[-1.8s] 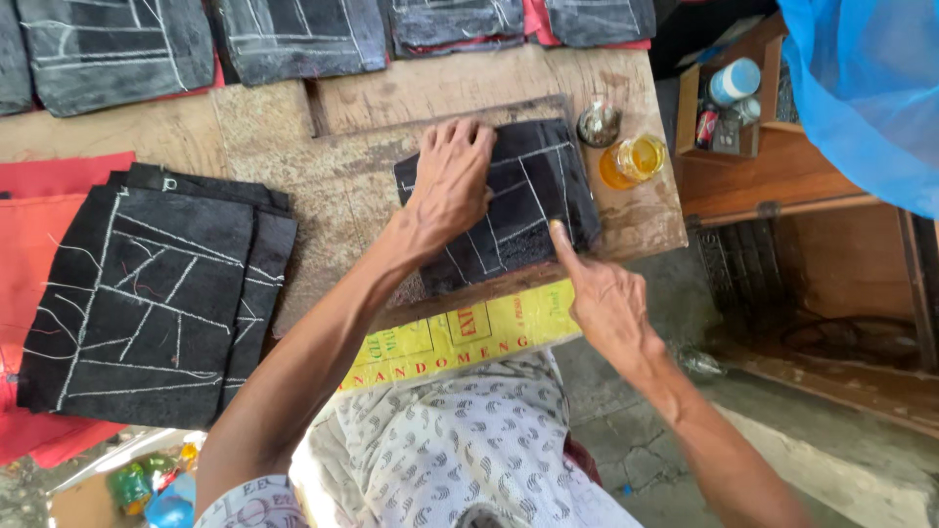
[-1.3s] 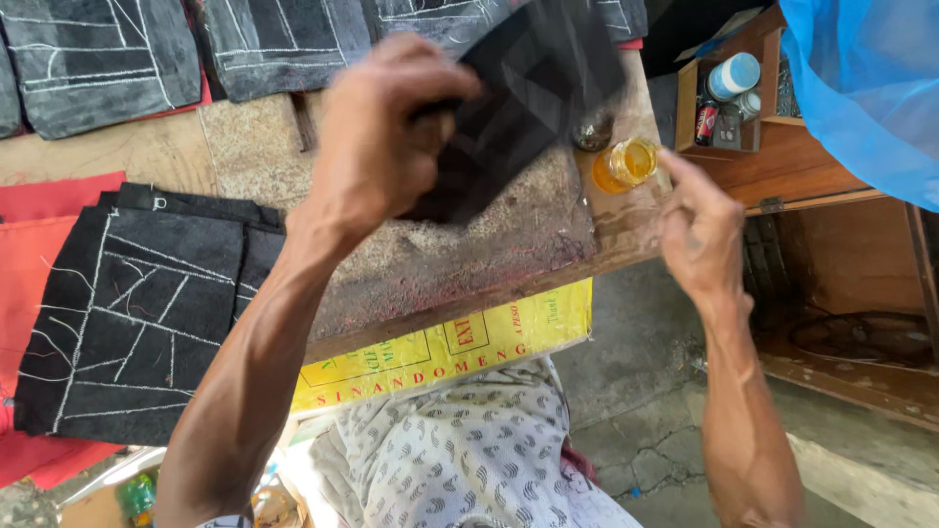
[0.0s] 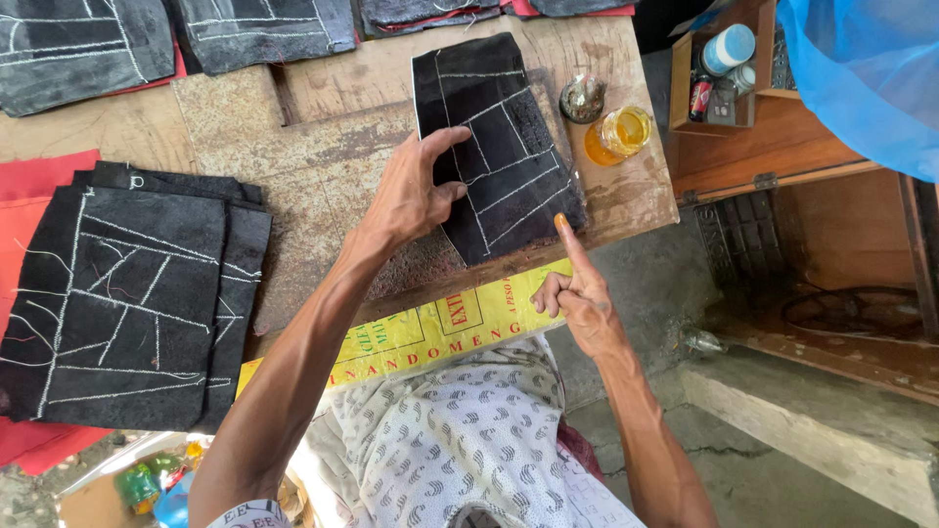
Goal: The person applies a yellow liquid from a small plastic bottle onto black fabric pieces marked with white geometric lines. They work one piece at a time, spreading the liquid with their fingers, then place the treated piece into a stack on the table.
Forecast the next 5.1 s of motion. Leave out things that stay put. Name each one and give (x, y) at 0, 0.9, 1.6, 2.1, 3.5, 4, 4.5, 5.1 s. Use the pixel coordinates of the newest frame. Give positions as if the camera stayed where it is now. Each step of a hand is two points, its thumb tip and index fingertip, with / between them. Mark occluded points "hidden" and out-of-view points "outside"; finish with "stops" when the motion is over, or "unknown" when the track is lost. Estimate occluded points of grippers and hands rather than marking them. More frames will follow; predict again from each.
black fabric piece with white geometric lines: (496, 147) (497, 150) (496, 154) (497, 151) (445, 112) (478, 184) stops
left hand: (460, 194)/(465, 130) (461, 195)/(465, 134) (458, 194)/(463, 135) (460, 193)/(465, 132) (437, 144)/(462, 67) (431, 212)/(417, 164) (437, 205)/(417, 162) (434, 206)/(409, 173)
right hand: (558, 299)/(562, 221) (533, 292)/(529, 215) (555, 278)/(533, 216) (530, 298)/(491, 240) (675, 154)/(645, 127) (705, 183)/(689, 169) (560, 296)/(559, 219) (514, 298)/(512, 243)

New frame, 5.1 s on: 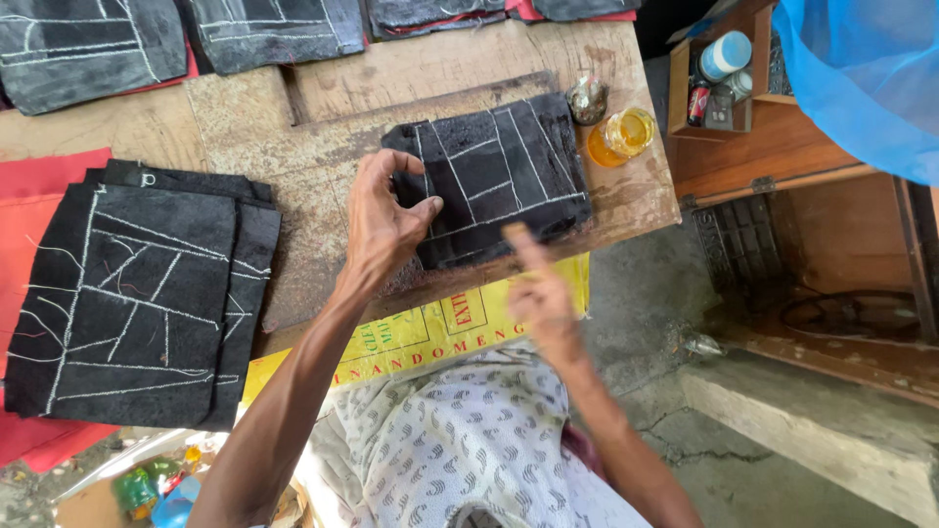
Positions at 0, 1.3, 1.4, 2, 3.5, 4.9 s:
black fabric piece with white geometric lines: (489, 180) (476, 185) (476, 188) (469, 192) outside hidden
black fabric piece with white geometric lines and loose threads: (125, 302) (125, 302) (125, 302) (125, 302) (125, 302) (206, 353)
left hand: (439, 203)/(415, 171) (430, 205)/(408, 176) (430, 206)/(409, 176) (430, 207)/(405, 165) outside (146, 264)/(92, 254)
right hand: (517, 295)/(515, 240) (556, 299)/(541, 243) (547, 306)/(526, 251) (482, 317)/(449, 250) (524, 237)/(533, 189) (552, 223)/(535, 177)

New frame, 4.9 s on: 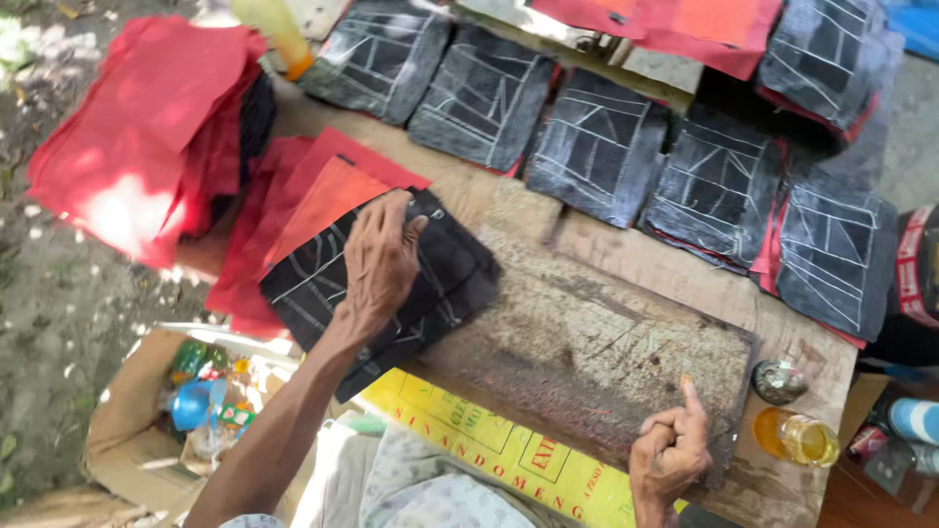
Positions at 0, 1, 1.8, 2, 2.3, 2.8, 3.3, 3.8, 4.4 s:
black fabric piece with white geometric lines and loose threads: (374, 290) (551, 301) (656, 340) (665, 348) (665, 339) stops
left hand: (421, 221)/(405, 195) (571, 393)/(584, 363) (658, 345)/(693, 304) (647, 357)/(689, 305) (647, 349)/(693, 301) (642, 348)/(696, 296) stops
right hand: (675, 421)/(690, 377) (616, 348)/(702, 327) (802, 459)/(802, 414) (792, 464)/(786, 421) (820, 470)/(813, 434) (654, 485)/(703, 438) (604, 467)/(654, 416) (640, 467)/(681, 414) (619, 447)/(652, 392)

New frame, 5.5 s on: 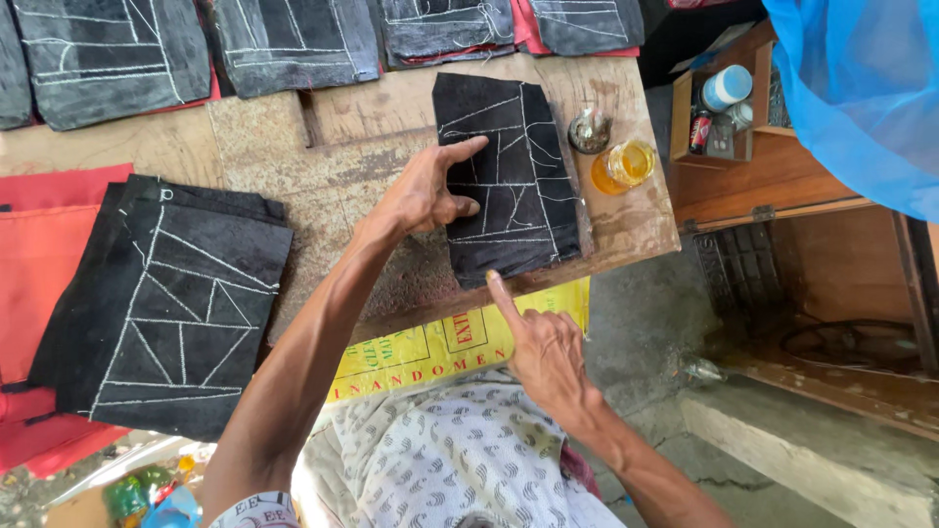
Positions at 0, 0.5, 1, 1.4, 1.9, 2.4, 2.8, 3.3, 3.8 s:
black fabric piece with white geometric lines and loose threads: (505, 179) (504, 171) (476, 122) (473, 209) (494, 181) (494, 189) (490, 194) stops
left hand: (463, 212)/(473, 146) (480, 197)/(483, 128) (444, 129)/(423, 66) (420, 248)/(411, 183) (458, 245)/(438, 174) (421, 220)/(411, 161) (412, 217)/(409, 164) stops
right hand: (521, 329)/(489, 264) (503, 302)/(471, 265) (658, 185)/(631, 155) (684, 183)/(650, 160) (580, 294)/(585, 218) (522, 316)/(517, 241) (576, 280)/(585, 205) (580, 280)/(588, 204) (484, 333)/(452, 261)

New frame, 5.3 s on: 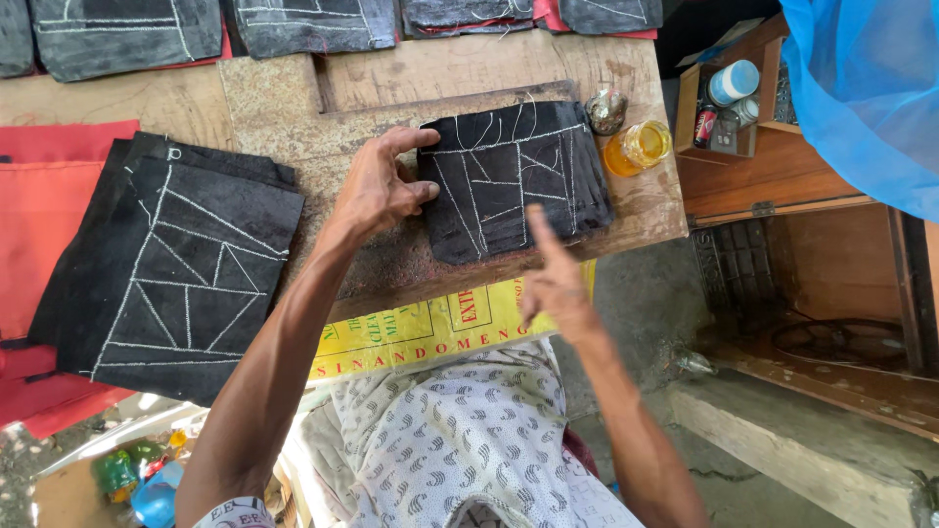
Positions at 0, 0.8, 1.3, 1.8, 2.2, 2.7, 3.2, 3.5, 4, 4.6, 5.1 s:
left hand: (433, 191)/(438, 138) (433, 197)/(436, 141) (432, 192)/(436, 137) (431, 194)/(436, 140) (432, 196)/(437, 141) (431, 195)/(433, 138) (429, 194)/(434, 140) (431, 192)/(435, 134) (432, 195)/(437, 139) (482, 170)/(493, 106) (470, 184)/(524, 164)
right hand: (527, 284)/(539, 207) (511, 308)/(480, 238) (499, 317)/(460, 260) (582, 280)/(548, 228) (593, 291)/(559, 230) (675, 216)/(677, 166) (693, 167)/(665, 161) (580, 294)/(589, 224) (583, 267)/(576, 200) (670, 217)/(643, 193) (674, 179)/(644, 157)

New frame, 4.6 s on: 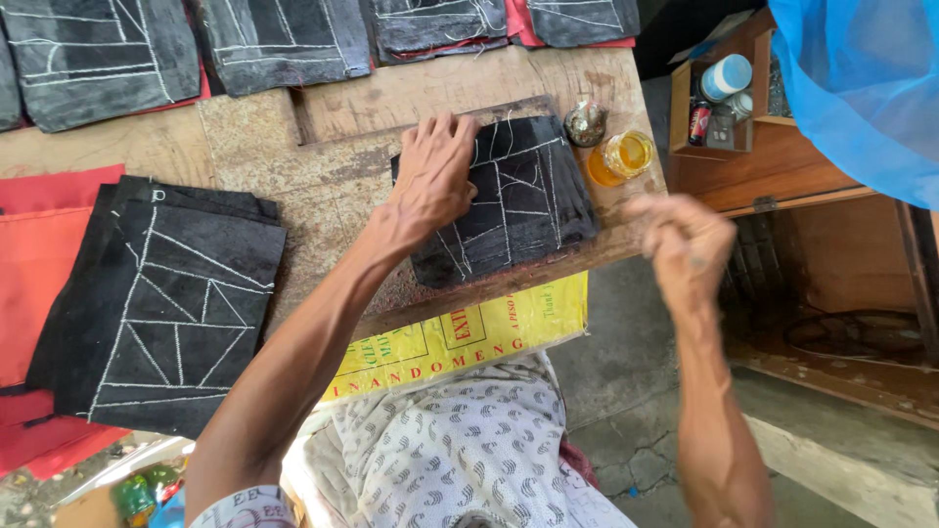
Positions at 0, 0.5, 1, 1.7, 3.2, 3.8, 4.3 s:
black fabric piece with white geometric lines and loose threads: (496, 199) (478, 208) (496, 168) (490, 163) (486, 165) (486, 172) (494, 170)
left hand: (464, 184)/(469, 121) (446, 202)/(499, 179) (463, 207)/(451, 158) (454, 205)/(446, 160) (447, 212)/(441, 167) (446, 209)/(440, 164) (448, 86)/(401, 33)
right hand: (655, 221)/(625, 198) (660, 181)/(628, 160) (729, 183)/(719, 173) (509, 321)/(506, 253) (586, 294)/(580, 228) (577, 274)/(540, 203) (580, 271)/(539, 208)

